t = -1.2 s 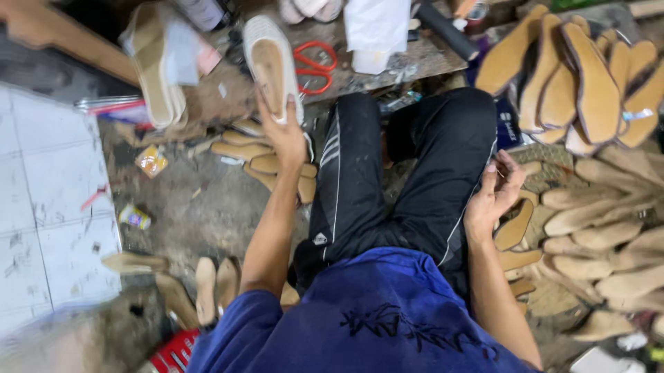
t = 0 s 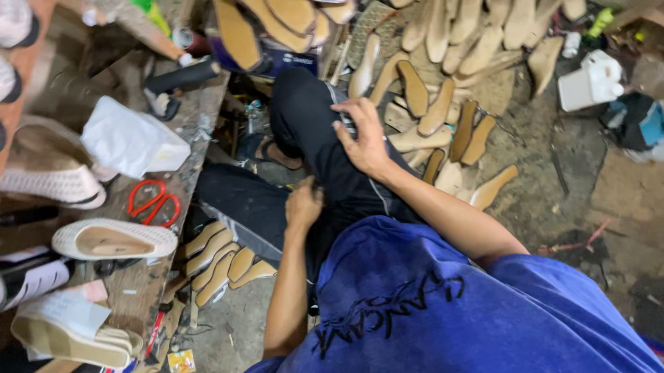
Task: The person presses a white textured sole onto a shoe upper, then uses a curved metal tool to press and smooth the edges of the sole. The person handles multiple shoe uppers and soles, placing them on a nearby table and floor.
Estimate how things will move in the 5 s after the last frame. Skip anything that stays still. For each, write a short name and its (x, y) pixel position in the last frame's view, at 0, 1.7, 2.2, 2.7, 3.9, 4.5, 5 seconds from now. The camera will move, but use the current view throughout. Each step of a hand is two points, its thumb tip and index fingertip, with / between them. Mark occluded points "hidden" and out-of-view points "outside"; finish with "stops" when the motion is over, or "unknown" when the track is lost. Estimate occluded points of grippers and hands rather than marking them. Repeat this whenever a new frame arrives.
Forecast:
right hand: (338, 126)/(336, 110) outside outside outside (253, 185)/(244, 189) (307, 143)/(294, 131) (303, 143)/(294, 142)

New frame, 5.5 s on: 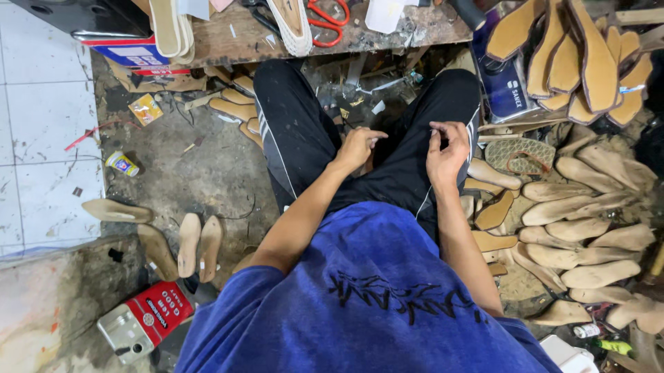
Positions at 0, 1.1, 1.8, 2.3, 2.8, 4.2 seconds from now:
white woven shoe with black sole: (289, 23) outside (412, 155) (403, 158) (383, 156) (381, 169)
wooden shoe last: (288, 15) outside (390, 148) (382, 152) hidden hidden
curved metal rod tool: (371, 155) (367, 138) (372, 130) (368, 127) hidden hidden
left hand: (373, 141)/(389, 132) (373, 120)/(378, 121) (364, 110)/(372, 117) (357, 112)/(367, 112) (362, 105)/(369, 107) (358, 95)/(364, 93)
right hand: (436, 131)/(433, 124) outside (407, 105)/(410, 96) (387, 108)/(400, 106) (374, 88)/(369, 99) (359, 96)/(362, 101)

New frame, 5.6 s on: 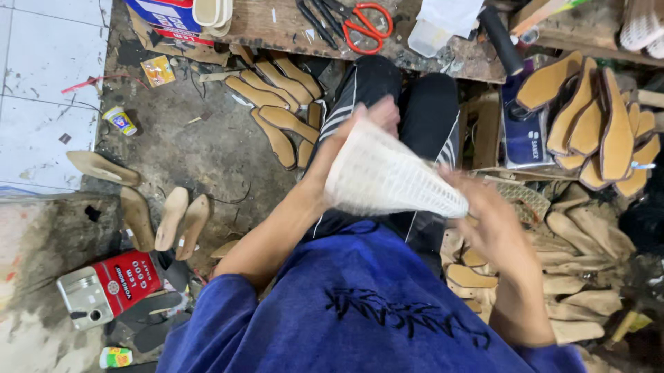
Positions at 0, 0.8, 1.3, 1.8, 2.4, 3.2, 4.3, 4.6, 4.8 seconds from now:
white woven shoe with black sole: (389, 176) (340, 117) (328, 62) (327, 47) stops
wooden shoe last: hidden (383, 198) (388, 206) (388, 206) (401, 198) (322, 164) (267, 198) (268, 213) (257, 199)
left hand: (358, 106)/(391, 103) (296, 92)/(354, 83) (286, 81)/(288, 65) (363, 149)/(369, 139) (394, 137)/(395, 127) (296, 183)/(330, 170) (266, 192)/(266, 190) (268, 204)/(262, 207) (272, 199)/(253, 197)
right hand: (447, 213)/(448, 166) (369, 197)/(382, 163) (337, 133)/(342, 117) (347, 92)/(355, 56) (387, 189)/(406, 147) (431, 156)/(454, 127) (439, 156)/(454, 140) (439, 153)/(456, 136) (440, 153)/(459, 136)

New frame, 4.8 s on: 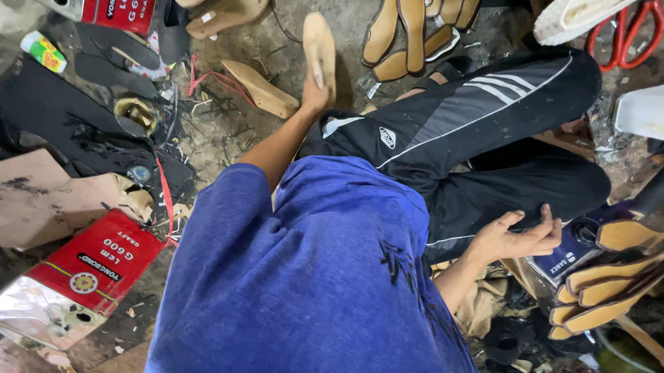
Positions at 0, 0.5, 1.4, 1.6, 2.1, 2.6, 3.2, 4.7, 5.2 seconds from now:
white woven shoe with black sole: hidden hidden hidden hidden hidden outside outside (526, 212) (530, 216)
wooden shoe last: (320, 57) (327, 29) stops
wooden shoe last: (260, 89) (260, 88) (249, 30) outside outside stops
left hand: (336, 76)/(321, 54) (296, 116)/(293, 110) outside outside outside outside outside (505, 133)/(494, 156) (498, 145)/(486, 164)
right hand: (524, 209)/(546, 210) (528, 215)/(561, 221) (536, 219)/(564, 220) (535, 204)/(559, 206) (524, 207)/(549, 204) (522, 214)/(546, 209) (523, 214)/(546, 211) (504, 243)/(503, 215) (481, 247)/(521, 239)

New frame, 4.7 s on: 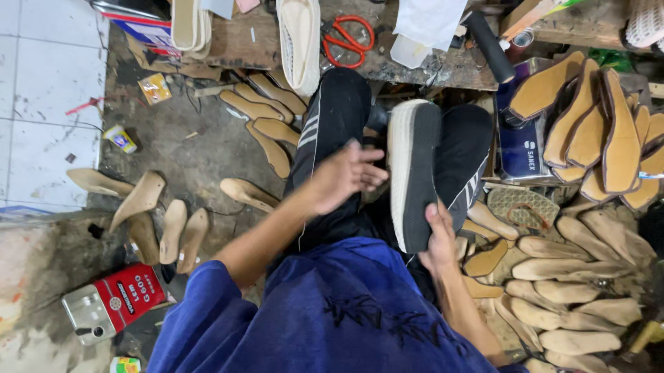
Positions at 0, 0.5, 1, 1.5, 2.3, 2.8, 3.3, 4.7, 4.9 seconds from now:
white woven shoe with black sole: (414, 174) (419, 173) (366, 120) outside hidden hidden hidden hidden hidden
white woven shoe with black sole: hidden outside outside hidden hidden hidden outside hidden (476, 202)
left hand: (355, 148)/(377, 158) (359, 157)/(381, 166) (337, 156)/(341, 134) outside unknown
right hand: (427, 206)/(417, 186) (422, 223)/(441, 189) (441, 172)/(474, 142) (430, 172)/(440, 154) (428, 170)/(431, 158) (427, 174)/(429, 164) (449, 172)/(454, 163) unknown

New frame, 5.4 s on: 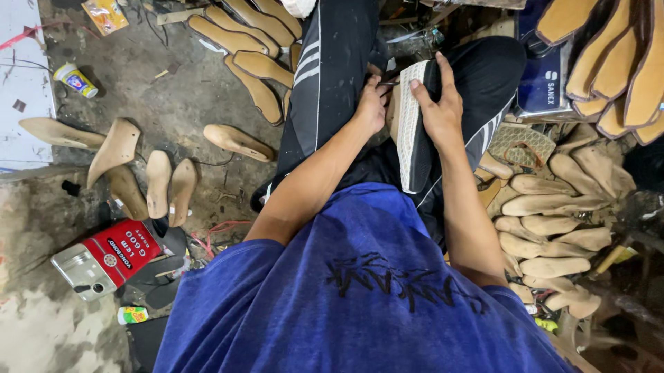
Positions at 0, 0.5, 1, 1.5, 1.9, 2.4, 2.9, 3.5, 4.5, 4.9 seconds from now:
white woven shoe with black sole: (416, 126) (404, 132) (399, 137) (392, 136) (393, 147) (388, 145) (388, 142) (386, 147) stops
left hand: (377, 65)/(390, 66) (395, 62)/(388, 56) (409, 49)/(409, 53) (395, 45)/(393, 43) (392, 59)/(389, 59) (392, 58)/(391, 58) (392, 49)/(384, 50) (386, 61)/(387, 65) (383, 63)/(389, 69) (385, 62)/(392, 68)
right hand: (413, 84)/(439, 51) (415, 42)/(405, 56) (390, 52)/(378, 61) (390, 56)/(379, 62) (391, 72)/(381, 75) (389, 71)/(381, 72) (392, 73)/(383, 73) (389, 68)/(382, 79) stops

